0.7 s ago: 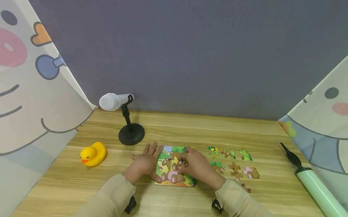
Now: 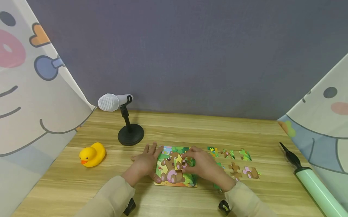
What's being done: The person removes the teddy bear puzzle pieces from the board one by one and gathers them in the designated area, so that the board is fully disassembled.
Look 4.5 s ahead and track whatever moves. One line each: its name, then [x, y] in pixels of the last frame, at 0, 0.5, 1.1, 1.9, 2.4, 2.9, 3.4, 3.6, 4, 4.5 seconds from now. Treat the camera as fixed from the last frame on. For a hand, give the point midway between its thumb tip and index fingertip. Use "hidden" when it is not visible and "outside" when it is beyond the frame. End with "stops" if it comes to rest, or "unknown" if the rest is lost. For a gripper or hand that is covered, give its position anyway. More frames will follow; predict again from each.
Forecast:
yellow puzzle piece with bear's foot: [180, 163] [188, 164] [203, 164] [234, 170] [253, 177] [258, 188] [258, 190] stops
right hand: [182, 168] [192, 169] [206, 170] [240, 175] [261, 185] [267, 196] [267, 199] [268, 197] [259, 187] [249, 182]

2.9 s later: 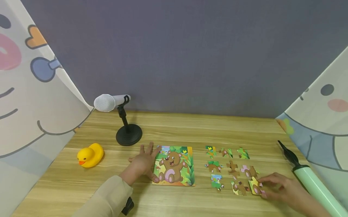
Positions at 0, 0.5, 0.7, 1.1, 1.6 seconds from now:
right hand: [265, 194] [265, 197] [265, 195] [256, 186] [247, 180]

